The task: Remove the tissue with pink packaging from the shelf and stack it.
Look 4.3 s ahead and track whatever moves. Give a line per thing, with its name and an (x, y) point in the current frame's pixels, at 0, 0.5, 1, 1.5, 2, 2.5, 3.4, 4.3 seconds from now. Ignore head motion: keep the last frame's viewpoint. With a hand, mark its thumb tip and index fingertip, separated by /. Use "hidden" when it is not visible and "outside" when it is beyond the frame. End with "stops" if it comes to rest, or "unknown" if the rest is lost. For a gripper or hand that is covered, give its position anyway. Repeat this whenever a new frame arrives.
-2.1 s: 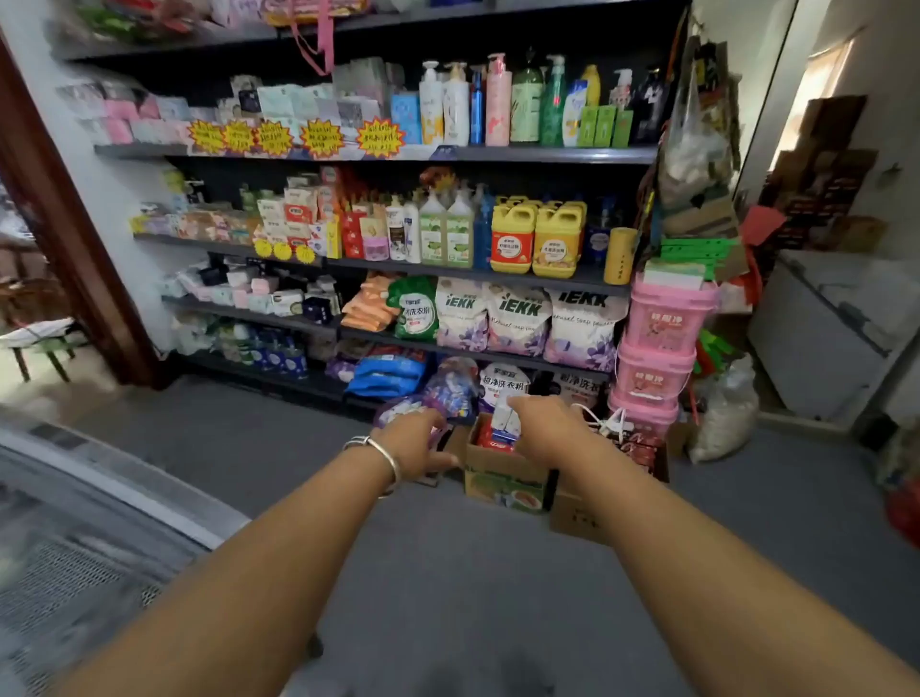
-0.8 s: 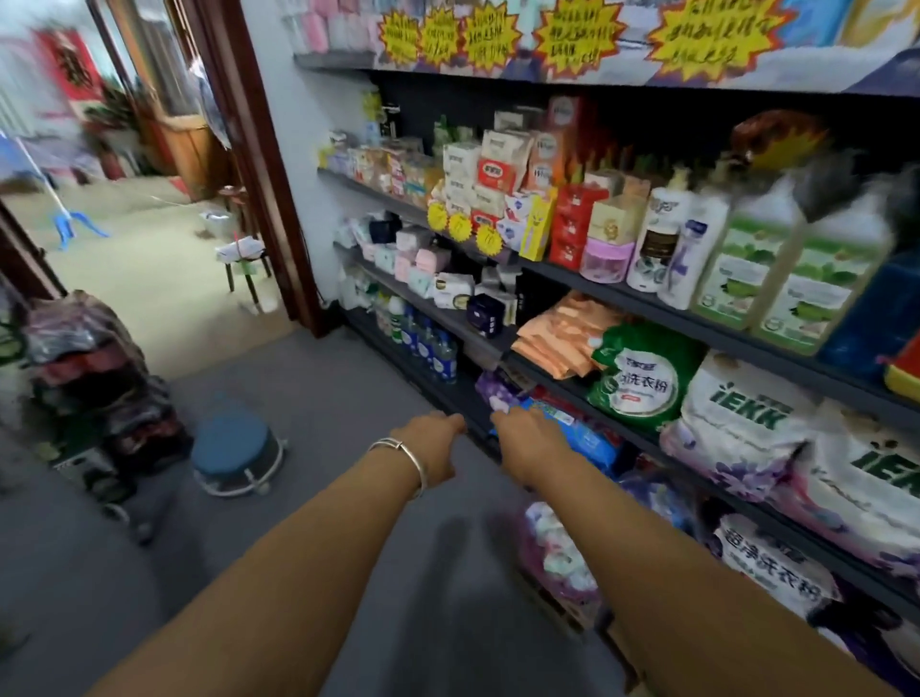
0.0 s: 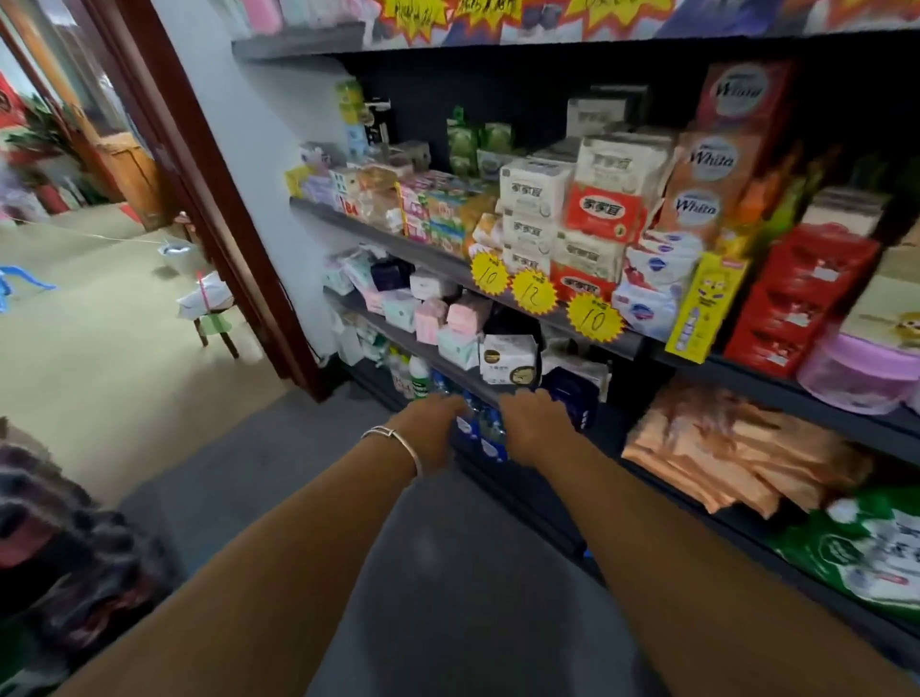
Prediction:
pink tissue pack: (428, 322) (428, 322) (428, 322) (428, 325) (434, 333) (415, 328) (349, 399) (362, 432)
pink tissue pack: (467, 313) (467, 313) (467, 313) (461, 309) (467, 307) (433, 296) (380, 381) (388, 425)
left hand: (444, 443)/(459, 400) (374, 343)/(391, 325) (380, 313)/(400, 302) (414, 317)/(436, 299) (429, 331)/(449, 303) (415, 329)/(427, 306) (353, 399)/(363, 381) (358, 437)/(374, 424)
right hand: (509, 424)/(501, 399) (424, 347)/(427, 332) (421, 326)/(431, 310) (439, 313)/(459, 308) (454, 309)/(473, 302) (421, 304)/(436, 295) (376, 380)/(395, 377) (394, 417)/(399, 423)

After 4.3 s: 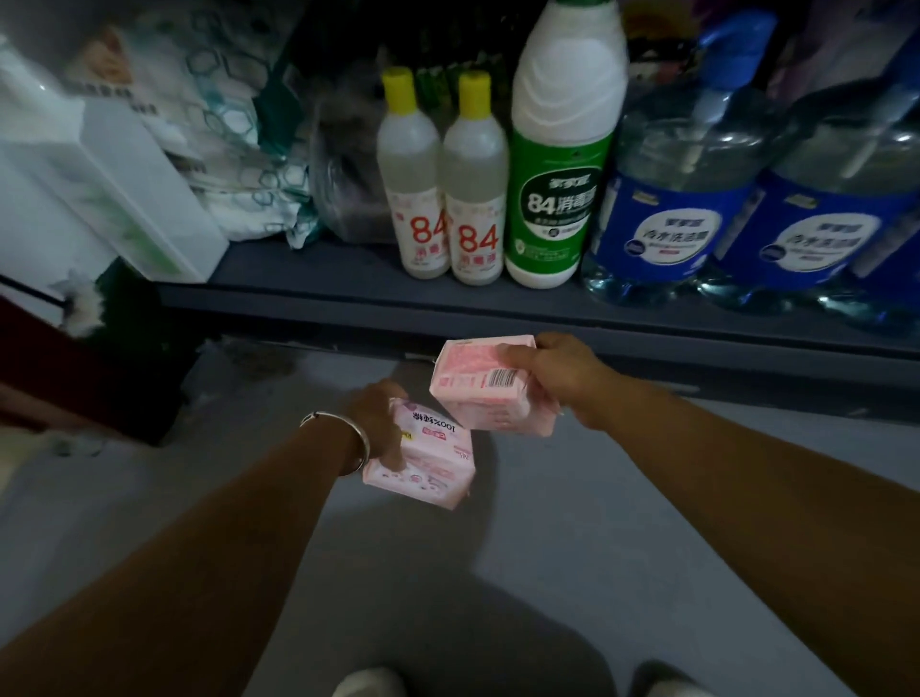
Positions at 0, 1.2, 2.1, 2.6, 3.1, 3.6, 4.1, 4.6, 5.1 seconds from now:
pink tissue pack: (423, 456) (369, 463) (392, 415) stops
pink tissue pack: (489, 384) (399, 390) (400, 379) stops
left hand: (397, 476)/(406, 404) (335, 455)/(344, 414) (351, 401)/(358, 343) (319, 54)/outside outside unknown
right hand: (496, 349)/(506, 359) (400, 350)/(398, 362) (426, 355)/(417, 343) outside outside unknown

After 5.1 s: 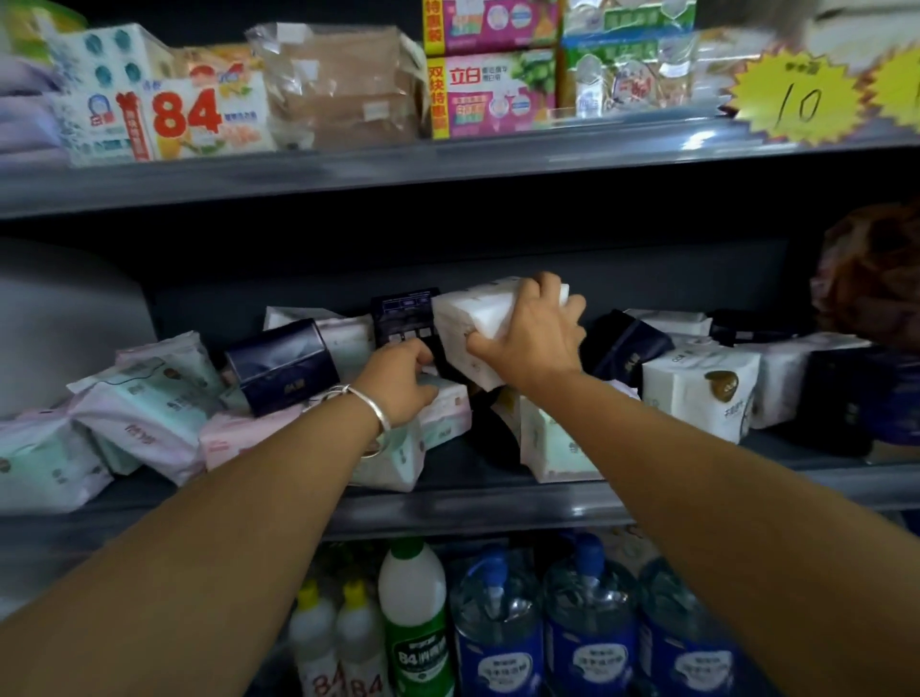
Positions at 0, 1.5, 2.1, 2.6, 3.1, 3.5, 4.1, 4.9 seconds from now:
white tissue pack with gold seal: (486, 328) (843, 350) outside outside outside outside outside outside
white tissue pack with gold seal: (700, 392) (714, 394) (776, 471) outside outside outside outside outside
left hand: (435, 383)/(429, 353) (749, 401)/(677, 353) (846, 508)/(706, 423) outside/(727, 641) outside outside outside (359, 518)/(373, 477)
right hand: (467, 326)/(520, 292) (827, 348)/(919, 326) outside outside outside outside outside (412, 502)/(409, 469)

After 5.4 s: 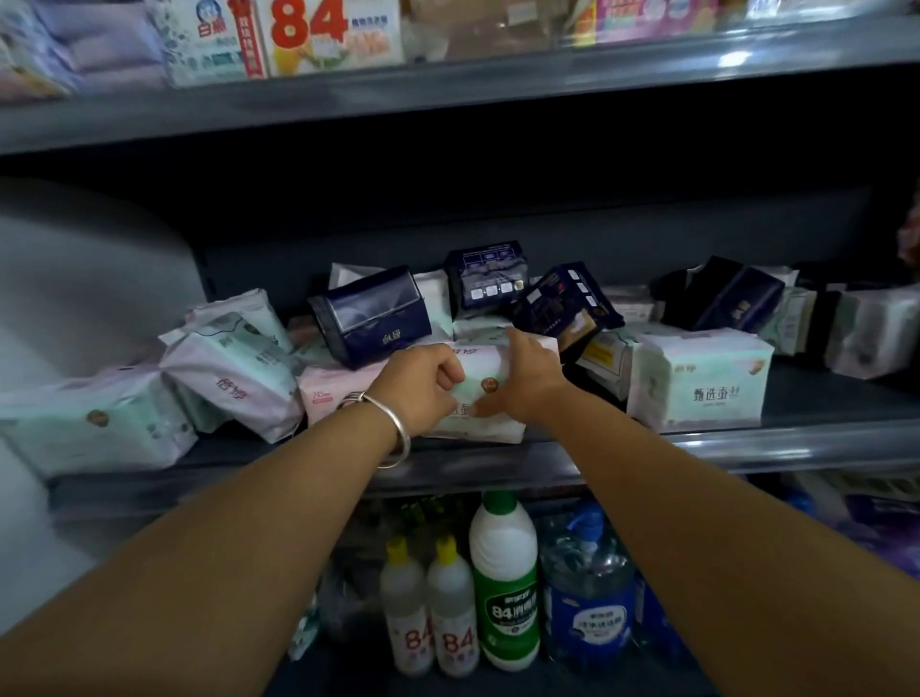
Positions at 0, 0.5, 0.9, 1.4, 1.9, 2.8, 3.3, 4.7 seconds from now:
pale blue and pink tissue pack: (482, 388) (561, 327) (820, 370) (826, 378) (884, 398) outside outside outside
pale blue and pink tissue pack: (699, 379) (699, 379) (685, 379) (678, 377) (695, 346) (474, 673) outside outside
left hand: (449, 398)/(460, 381) (542, 382)/(541, 360) (721, 428)/(660, 357) (710, 397)/(663, 313) (692, 388)/(663, 310) outside/(450, 629) outside outside
right hand: (469, 404)/(507, 327) (572, 321)/(621, 275) (835, 367)/(900, 308) (857, 390)/(886, 318) (918, 414)/outside outside outside outside

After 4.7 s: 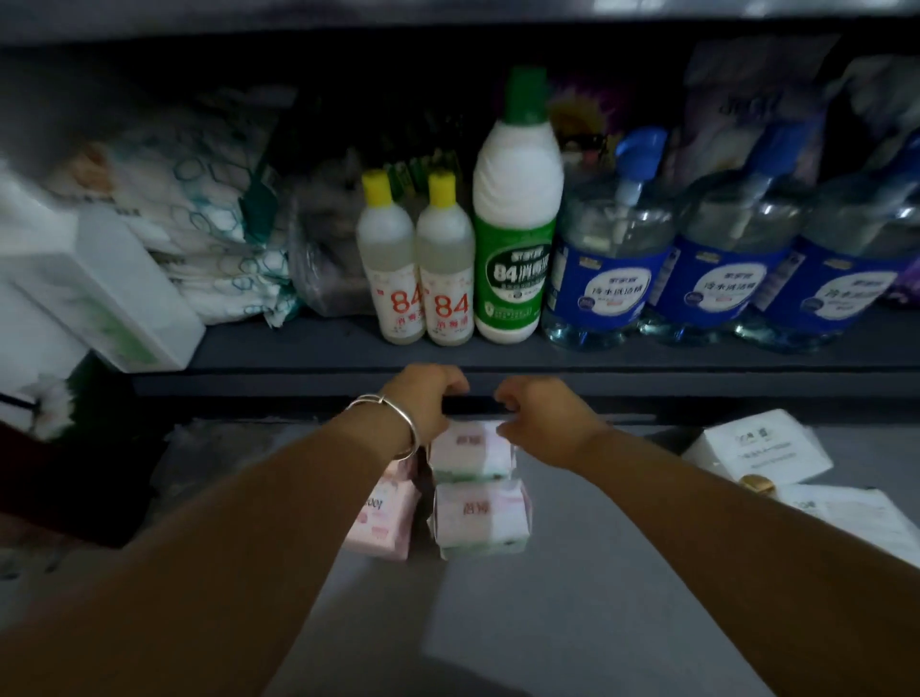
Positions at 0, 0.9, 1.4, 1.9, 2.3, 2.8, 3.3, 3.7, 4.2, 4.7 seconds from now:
pale blue and pink tissue pack: outside outside outside outside outside outside outside outside outside (708, 366)
pale blue and pink tissue pack: outside outside outside outside outside outside outside outside (565, 25) (516, 428)
left hand: (444, 419)/(466, 385) outside outside outside outside outside outside outside (518, 67)/outside (502, 431)/(472, 397)
right hand: (500, 423)/(495, 392) outside outside outside outside outside outside outside (860, 122)/(894, 64) (672, 349)/(697, 326)

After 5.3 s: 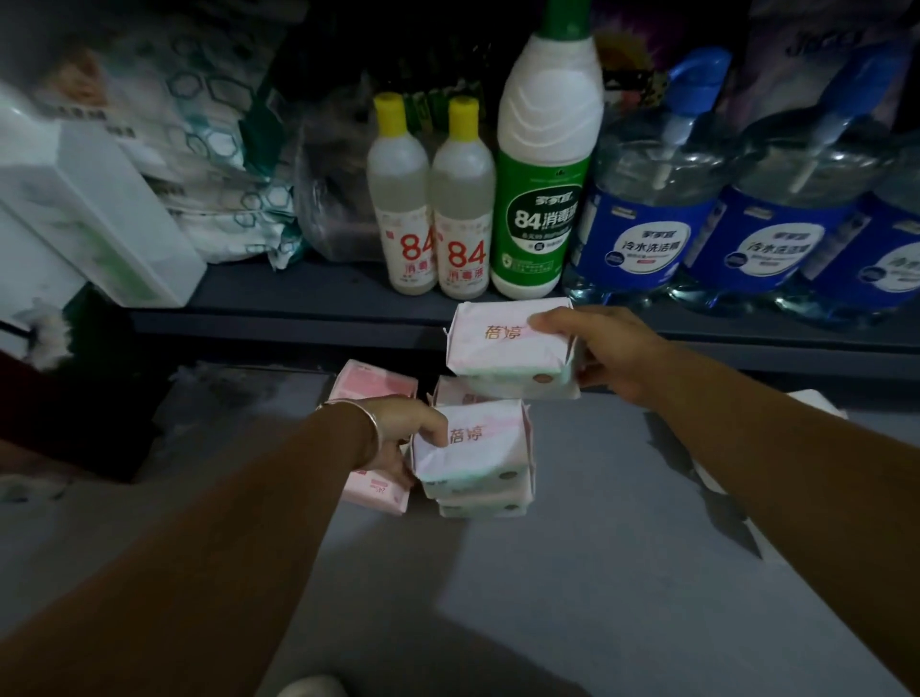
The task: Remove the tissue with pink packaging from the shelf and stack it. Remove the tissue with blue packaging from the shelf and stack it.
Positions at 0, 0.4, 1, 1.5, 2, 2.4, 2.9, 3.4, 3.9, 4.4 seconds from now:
pale blue and pink tissue pack: (512, 348) (457, 364) (475, 376) (475, 376) hidden hidden hidden hidden hidden hidden
left hand: (436, 443)/(452, 437) (433, 446)/(455, 426) (424, 357)/(418, 323) outside outside outside outside outside outside outside
right hand: (526, 326)/(538, 332) (486, 343)/(506, 360) (542, 313)/(518, 296) outside outside outside unknown

